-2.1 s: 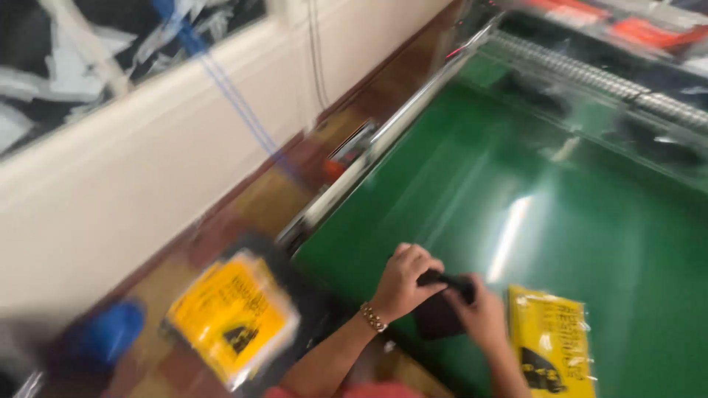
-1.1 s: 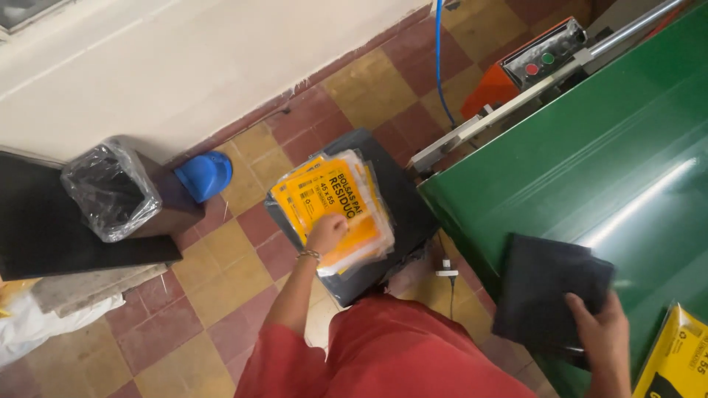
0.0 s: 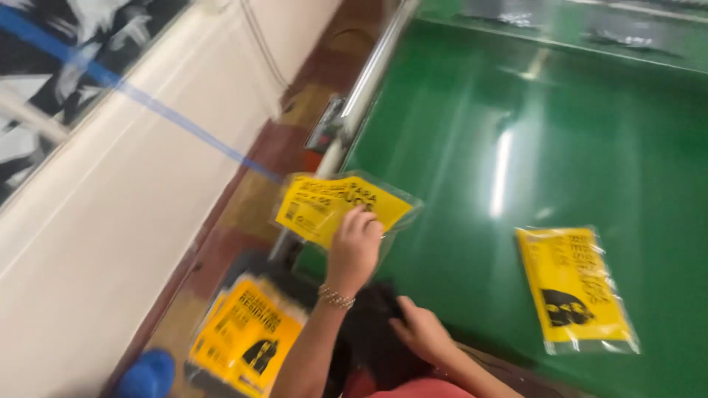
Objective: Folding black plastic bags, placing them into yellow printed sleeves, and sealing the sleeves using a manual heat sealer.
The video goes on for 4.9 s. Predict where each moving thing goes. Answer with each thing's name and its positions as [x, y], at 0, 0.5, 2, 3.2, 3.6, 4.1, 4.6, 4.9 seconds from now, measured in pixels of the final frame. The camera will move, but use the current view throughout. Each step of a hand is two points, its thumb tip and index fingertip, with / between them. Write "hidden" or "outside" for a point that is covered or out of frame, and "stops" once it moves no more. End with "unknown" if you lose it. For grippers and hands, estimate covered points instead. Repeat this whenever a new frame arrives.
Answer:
folded black plastic bags: [382, 332] [514, 341] [456, 329] hidden hidden hidden hidden hidden
yellow printed sleeve: [343, 210] [444, 224] [460, 262] outside outside outside outside outside
left hand: [376, 231]/[376, 232] [462, 269]/[455, 260] [415, 301]/[413, 304] outside outside outside outside outside
right hand: [391, 324]/[394, 308] [540, 333]/[538, 315] [502, 303]/[506, 310] outside outside outside outside outside

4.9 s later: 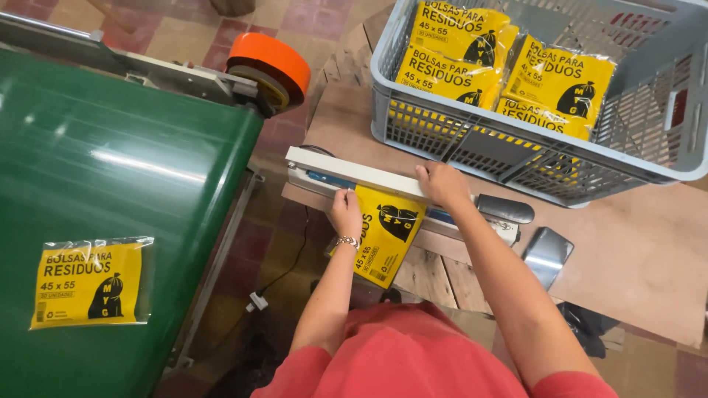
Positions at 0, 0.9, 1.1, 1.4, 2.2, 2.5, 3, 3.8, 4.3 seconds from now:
yellow printed sleeve: [385, 234] [375, 231] [374, 231] [374, 231] [373, 230] [374, 231] [367, 240] [242, 261] [178, 274]
left hand: [352, 196]/[357, 198] [351, 191]/[353, 196] [367, 199]/[359, 199] [370, 204]/[360, 199] [370, 214]/[360, 200] [370, 214]/[359, 200] [370, 215]/[360, 200] [248, 259]/[237, 243] [193, 267]/[183, 250]
right hand: [417, 170]/[423, 173] [402, 177]/[422, 189] [401, 178]/[422, 190] [403, 178]/[424, 191] [403, 179]/[425, 192] [403, 179]/[425, 192] [403, 175]/[422, 186] [252, 231]/[255, 225] [184, 240]/[192, 243]

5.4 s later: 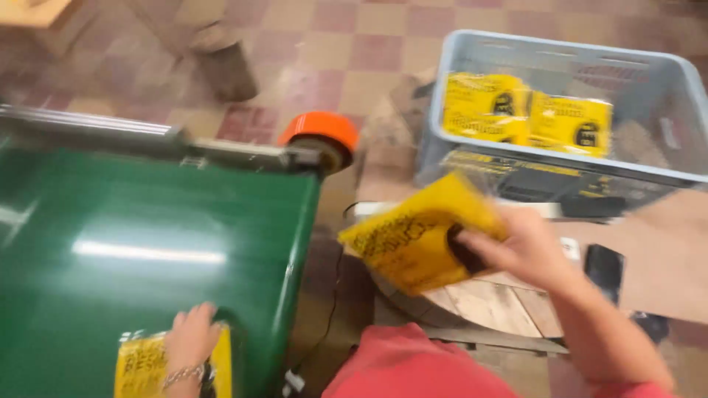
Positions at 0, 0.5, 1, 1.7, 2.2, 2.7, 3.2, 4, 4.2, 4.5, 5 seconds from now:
yellow printed sleeve: [426, 235] [640, 75] [571, 150] [578, 157] stops
yellow printed sleeve: [174, 365] [230, 349] [277, 336] [471, 279] [461, 283] [459, 280] [460, 280] [456, 272] stops
manual heat sealer: [476, 227] [476, 227] [476, 227] [476, 227] [476, 227] [476, 227] [476, 231] [468, 239] stops
right hand: [466, 239]/[463, 220] [670, 77]/[689, 63] [594, 168]/[601, 162] [497, 278]/[497, 253] [498, 261]/[494, 263] [494, 248]/[501, 248] [480, 213]/[487, 213] [461, 215]/[473, 223] [459, 216]/[475, 224] stops

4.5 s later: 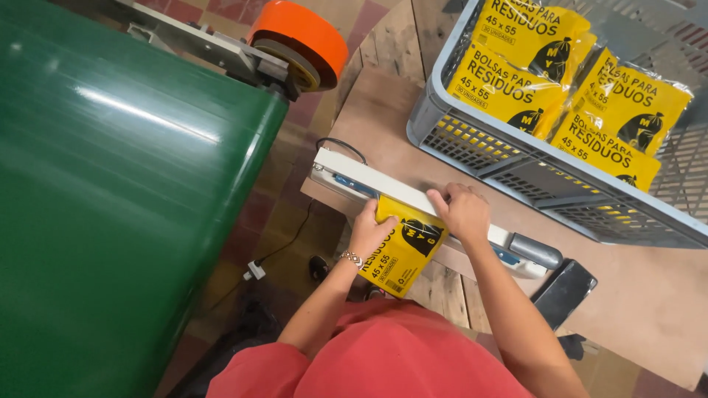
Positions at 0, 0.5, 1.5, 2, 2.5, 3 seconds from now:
yellow printed sleeve: [399, 247] [400, 248] [403, 278] [469, 339] outside [651, 100]
manual heat sealer: [431, 212] [432, 213] [407, 214] [449, 224] stops
left hand: [401, 220]/[390, 210] [400, 227]/[390, 212] [402, 268]/[393, 245] [467, 348]/[476, 316] outside [660, 171]/[674, 151]
right hand: [429, 191]/[447, 203] [429, 192]/[448, 204] [422, 241]/[424, 205] [477, 358]/[492, 309] outside [681, 110]/[701, 102]

